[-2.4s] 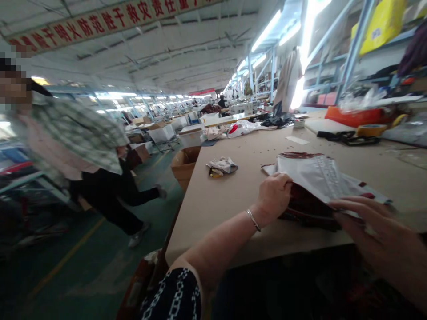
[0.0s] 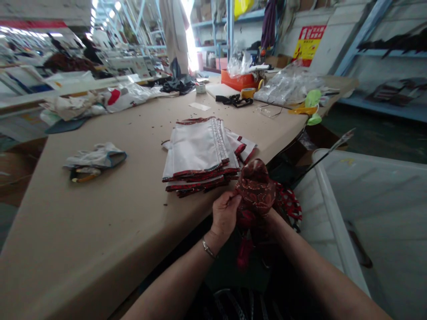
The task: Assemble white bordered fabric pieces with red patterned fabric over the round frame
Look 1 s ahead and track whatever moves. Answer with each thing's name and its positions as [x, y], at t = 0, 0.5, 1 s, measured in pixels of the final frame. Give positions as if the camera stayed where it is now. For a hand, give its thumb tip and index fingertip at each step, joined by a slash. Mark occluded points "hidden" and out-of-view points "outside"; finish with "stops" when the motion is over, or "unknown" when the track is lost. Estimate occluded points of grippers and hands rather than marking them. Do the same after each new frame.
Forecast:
red patterned fabric cover with white lining: [255, 188] [242, 193] [294, 190]
left hand: [239, 200]/[238, 201] [233, 207]/[233, 214] [178, 177]/[181, 170]

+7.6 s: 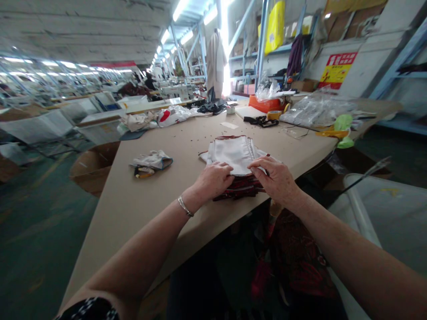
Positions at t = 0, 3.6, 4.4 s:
red patterned fabric cover with white lining: [234, 158] [266, 215] [301, 236]
left hand: [231, 176]/[232, 174] [261, 217]/[260, 211] [228, 183]/[231, 181]
right hand: [251, 168]/[247, 171] [277, 223]/[274, 225] [311, 218]/[310, 219]

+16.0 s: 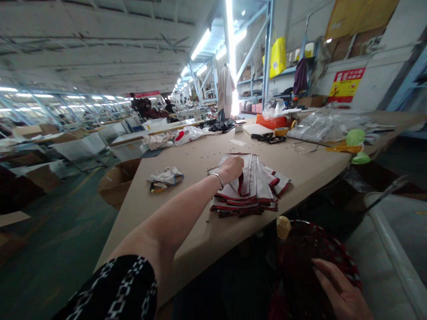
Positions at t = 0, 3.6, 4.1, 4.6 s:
red patterned fabric cover with white lining: [239, 176] [287, 225] [279, 204] hidden
left hand: [244, 167]/[241, 168] [266, 226]/[266, 229] [260, 219]/[262, 219] [213, 196]/[215, 190]

